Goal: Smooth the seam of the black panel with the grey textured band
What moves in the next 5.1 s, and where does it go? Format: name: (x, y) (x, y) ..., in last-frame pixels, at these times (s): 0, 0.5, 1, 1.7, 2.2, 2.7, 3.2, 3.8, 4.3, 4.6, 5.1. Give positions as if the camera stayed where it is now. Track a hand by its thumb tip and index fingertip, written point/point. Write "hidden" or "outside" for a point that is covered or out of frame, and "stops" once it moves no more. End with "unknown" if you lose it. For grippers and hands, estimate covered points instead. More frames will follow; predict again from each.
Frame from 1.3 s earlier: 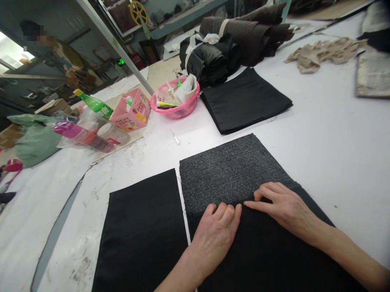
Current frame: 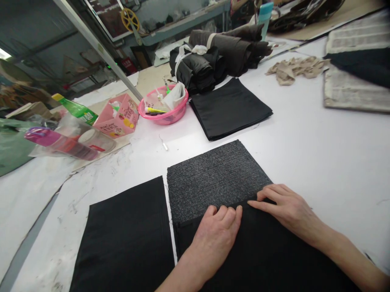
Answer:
black fabric panel with grey textured band: (244, 221) (245, 220) (242, 219) (230, 230) (233, 232) (228, 228) (232, 224) (231, 222) (228, 222) stops
left hand: (232, 223)/(242, 207) (236, 227)/(243, 213) (235, 250)/(241, 232) (212, 261)/(218, 248) outside outside (235, 263)/(229, 235) (230, 258)/(226, 232) (229, 258)/(226, 232) stops
right hand: (263, 204)/(250, 204) (271, 200)/(256, 200) (254, 207)/(241, 204) (246, 213)/(236, 208) (244, 216)/(235, 209) (245, 214)/(237, 211) (240, 211)/(239, 208) (243, 208)/(238, 201) (235, 213)/(227, 212) (226, 211)/(228, 210) (229, 216)/(221, 213)

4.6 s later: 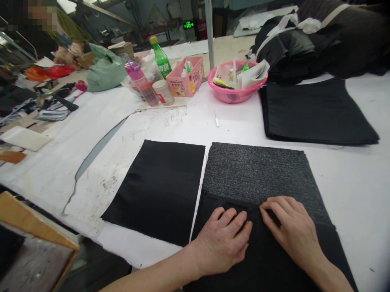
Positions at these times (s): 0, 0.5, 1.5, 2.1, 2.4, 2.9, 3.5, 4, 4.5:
black fabric panel with grey textured band: (260, 219) (258, 219) (259, 221) (264, 219) (265, 219) (267, 218) (267, 221) stops
left hand: (249, 244)/(253, 225) (247, 244)/(252, 224) (243, 236)/(249, 223) (231, 220)/(238, 209) (229, 220)/(240, 209) (229, 220)/(241, 209) (232, 217)/(245, 209) (234, 216)/(248, 210) (236, 216)/(251, 211)
right hand: (265, 209)/(264, 210) (267, 215)/(256, 208) (251, 211)/(245, 208) (250, 205)/(248, 208) (254, 209)/(246, 208) (256, 211)/(246, 207) (264, 213)/(252, 208) (275, 213)/(261, 209) (273, 216)/(260, 210)

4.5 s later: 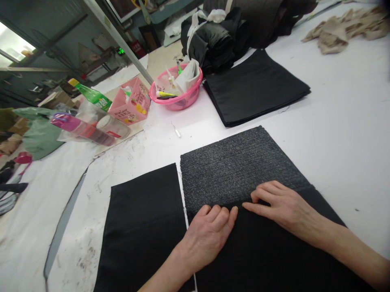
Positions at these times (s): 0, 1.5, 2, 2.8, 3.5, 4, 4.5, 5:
black fabric panel with grey textured band: (256, 214) (262, 212) (265, 211) (260, 212) (254, 212) (251, 213) (249, 210) (247, 209)
left hand: (227, 224)/(238, 210) (248, 218)/(259, 204) (255, 217)/(266, 203) (264, 214)/(271, 201) (274, 214)/(283, 198) (283, 214)/(290, 197) (290, 211)/(297, 196) (298, 208)/(297, 204)
right hand: (257, 206)/(245, 206) (278, 203)/(262, 201) (294, 199)/(276, 198) (301, 200)/(282, 197) (322, 196)/(298, 193) (328, 195)/(302, 190) (327, 195)/(307, 192) (323, 194)/(307, 189)

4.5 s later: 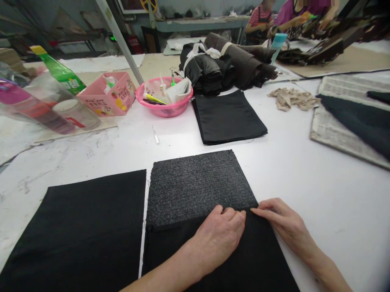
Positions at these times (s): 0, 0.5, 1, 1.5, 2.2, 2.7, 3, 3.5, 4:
left hand: (240, 227)/(246, 213) (246, 225)/(246, 221) (245, 224)/(247, 220) (245, 225)/(248, 217) (247, 224)/(252, 213) (251, 225)/(252, 218) (253, 224)/(256, 218) (254, 224)/(257, 217) (254, 224)/(259, 214)
right hand: (266, 215)/(254, 211) (264, 213)/(255, 208) (266, 212)/(260, 210) (270, 213)/(260, 211) (271, 214)/(263, 213) (271, 214)/(261, 212) (273, 215)/(261, 214) (273, 216)/(264, 208) (274, 215)/(264, 210)

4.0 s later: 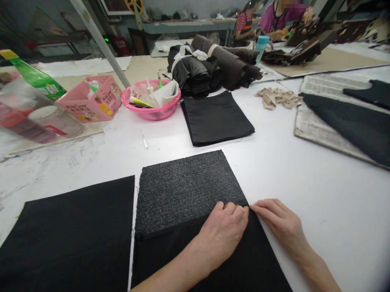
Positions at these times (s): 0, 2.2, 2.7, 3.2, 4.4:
black fabric panel with grey textured band: (198, 225) (201, 243) (201, 243) (201, 243) (196, 244)
right hand: (262, 212)/(253, 208) (283, 151)/(280, 150) (278, 154)/(282, 149) unknown

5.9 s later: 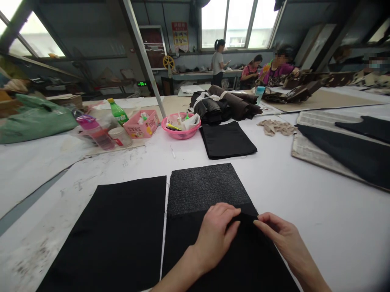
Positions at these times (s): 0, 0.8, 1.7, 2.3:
left hand: (238, 222)/(244, 213) (241, 222)/(244, 222) (241, 223)/(243, 220) (241, 224)/(244, 224)
right hand: (255, 221)/(256, 225) (250, 228)/(248, 227) (246, 228)/(244, 224) (247, 231)/(247, 227)

